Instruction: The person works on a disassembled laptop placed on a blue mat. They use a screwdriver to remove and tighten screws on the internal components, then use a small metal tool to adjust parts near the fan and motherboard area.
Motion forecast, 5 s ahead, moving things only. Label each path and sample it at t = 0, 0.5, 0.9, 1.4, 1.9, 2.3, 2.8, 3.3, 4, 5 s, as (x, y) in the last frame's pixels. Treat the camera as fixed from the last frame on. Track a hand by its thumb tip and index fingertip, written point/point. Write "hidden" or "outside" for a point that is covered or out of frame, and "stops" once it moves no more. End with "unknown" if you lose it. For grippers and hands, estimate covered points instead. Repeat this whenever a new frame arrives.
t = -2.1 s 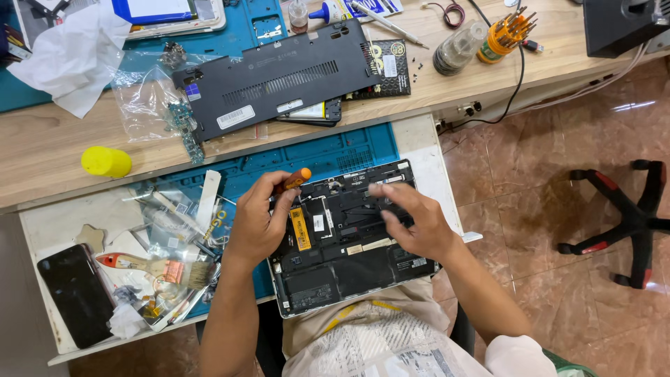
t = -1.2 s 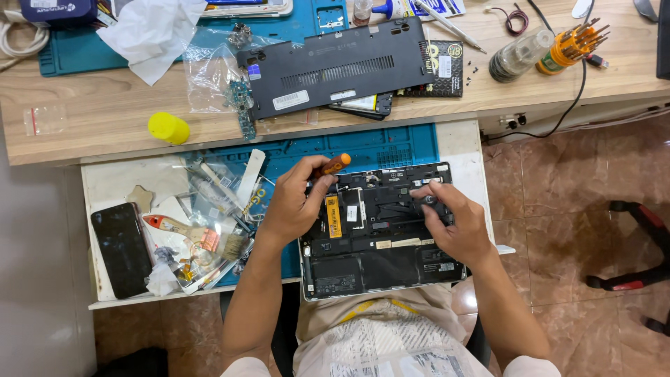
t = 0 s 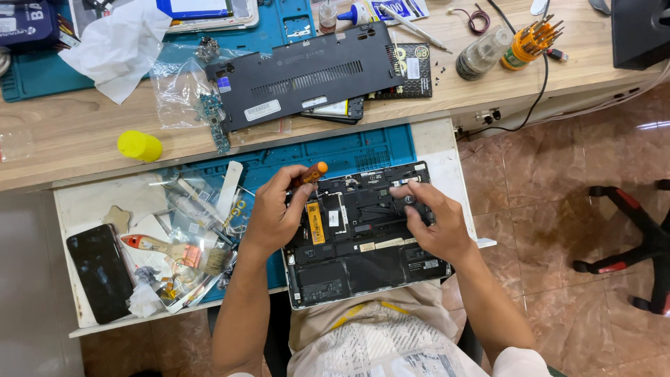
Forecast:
orange-handled screwdriver: (309, 175) (311, 175) (310, 174) (313, 173) (308, 170) (305, 167) (296, 168) stops
slim metal screwdriver with red cap: (409, 200) (410, 199) (410, 199) (411, 200) (410, 200) (409, 200) (422, 201) (435, 202) (405, 247) (429, 218)
left hand: (305, 184)/(311, 174) (306, 184)/(313, 175) (306, 183)/(312, 175) (307, 183)/(312, 171) (295, 177)/(302, 166) (292, 173)/(295, 163) (363, 234)/(349, 182) (362, 239)/(352, 183) (360, 241)/(350, 185) (302, 247)/(287, 228)
right hand: (401, 206)/(405, 179) (395, 211)/(402, 182) (408, 205)/(410, 177) (407, 206)/(407, 180) (395, 211)/(402, 179) (402, 204)/(400, 178) (410, 203)/(421, 167) (426, 207)/(421, 188) (398, 228)/(405, 212) (417, 208)/(424, 189)

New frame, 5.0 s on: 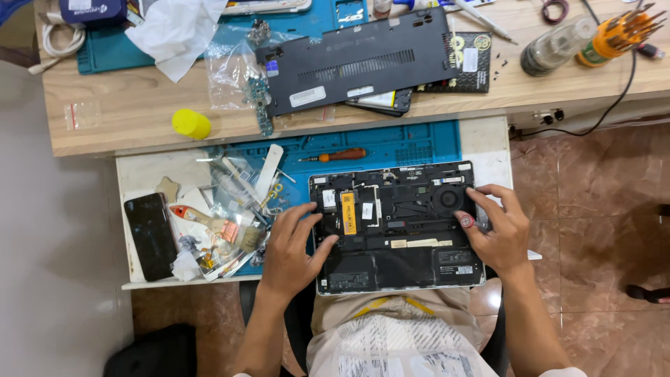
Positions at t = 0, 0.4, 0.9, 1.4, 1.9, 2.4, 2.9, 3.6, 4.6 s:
left hand: (334, 235)/(322, 215) (344, 257)/(312, 216) (340, 257)/(308, 226) (338, 254)/(310, 232) (337, 251)/(309, 229) (339, 247)/(305, 223) (340, 249)/(312, 226) (342, 249)/(310, 226) (341, 249)/(305, 203)

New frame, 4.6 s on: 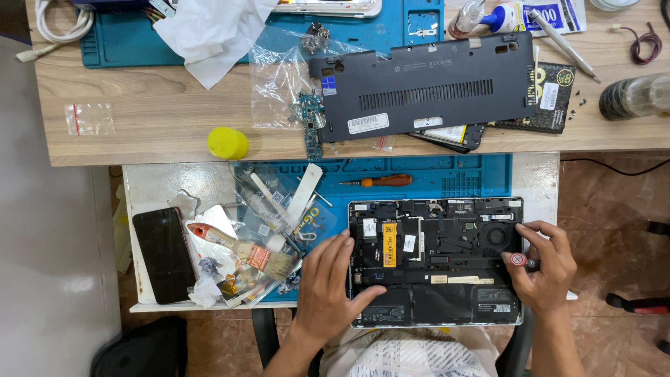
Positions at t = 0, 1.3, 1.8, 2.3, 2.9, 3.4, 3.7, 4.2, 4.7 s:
left hand: (386, 289)/(352, 240) (382, 291)/(375, 207) (399, 276)/(376, 202) (382, 220)/(389, 201) (384, 209)/(382, 205) (383, 208)/(383, 210) (383, 215)/(381, 214) (388, 226)/(386, 222) (392, 235)/(387, 233)

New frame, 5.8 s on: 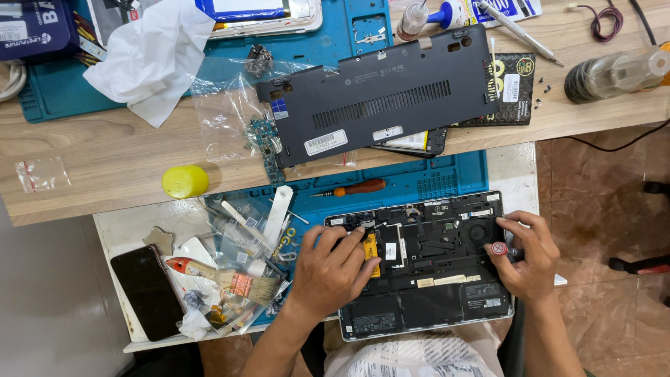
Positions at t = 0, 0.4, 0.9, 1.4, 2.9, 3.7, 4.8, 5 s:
left hand: (381, 257)/(360, 251) (366, 243)/(363, 241) (364, 245)/(365, 226) (361, 244)/(359, 224) (396, 259)/(387, 216) (403, 243)/(393, 209) (401, 241)/(393, 216) (403, 238)/(396, 215)

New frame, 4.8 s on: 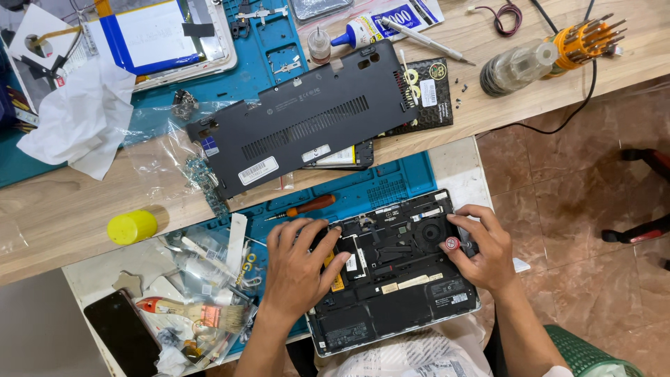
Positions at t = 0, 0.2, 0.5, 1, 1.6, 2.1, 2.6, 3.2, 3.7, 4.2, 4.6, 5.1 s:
orange-handled screwdriver: (304, 207) (304, 207) (304, 207) (304, 207) (304, 207) (304, 207) (303, 206) (365, 223) (361, 218) (357, 228) (347, 240) (348, 240)
slim metal screwdriver with red cap: (459, 244) (458, 244) (459, 243) (458, 243) (446, 216) (370, 192) (375, 193) stops
left hand: (347, 256)/(338, 232) (350, 252)/(341, 230) (358, 243)/(349, 217) (364, 245)/(348, 216) (362, 250)/(347, 220) (338, 240)/(335, 223) (280, 222)/(285, 212) (357, 242)/(364, 234) (354, 233)/(362, 222) (350, 238)/(356, 219) (350, 248)/(341, 204) (363, 243)/(337, 206)
right hand: (445, 239)/(451, 217) (445, 240)/(451, 217) (443, 238)/(447, 218) (442, 238)/(447, 216) (445, 221)/(445, 208) (384, 193)/(377, 191) (377, 226)/(369, 221) (364, 240)/(364, 210) (360, 230)/(357, 208) (361, 242)/(347, 233) (346, 255)/(327, 259) (351, 271)/(342, 251)

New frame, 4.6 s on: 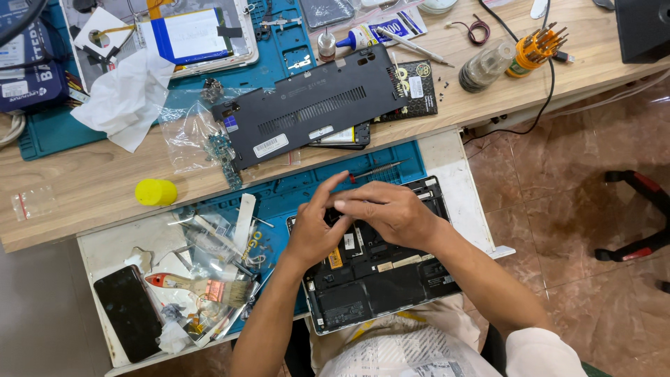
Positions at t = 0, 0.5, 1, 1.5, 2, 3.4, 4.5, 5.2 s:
orange-handled screwdriver: (349, 206) (350, 208) (358, 207) (357, 205) (360, 206) (408, 177) (484, 205) (508, 226)
left hand: (352, 215)/(344, 173) (363, 212)/(341, 175) (369, 214)/(339, 169) (362, 211)/(334, 170) (362, 213)/(333, 164) (370, 215)/(367, 190) (442, 84)/(450, 85) (438, 120)/(442, 105)
right hand: (349, 211)/(333, 209) (353, 226)/(345, 206) (356, 213)/(349, 200) (354, 215)/(346, 196) (359, 207)/(349, 197) (413, 183)/(428, 145) (502, 205)/(522, 182) (519, 214)/(519, 196)

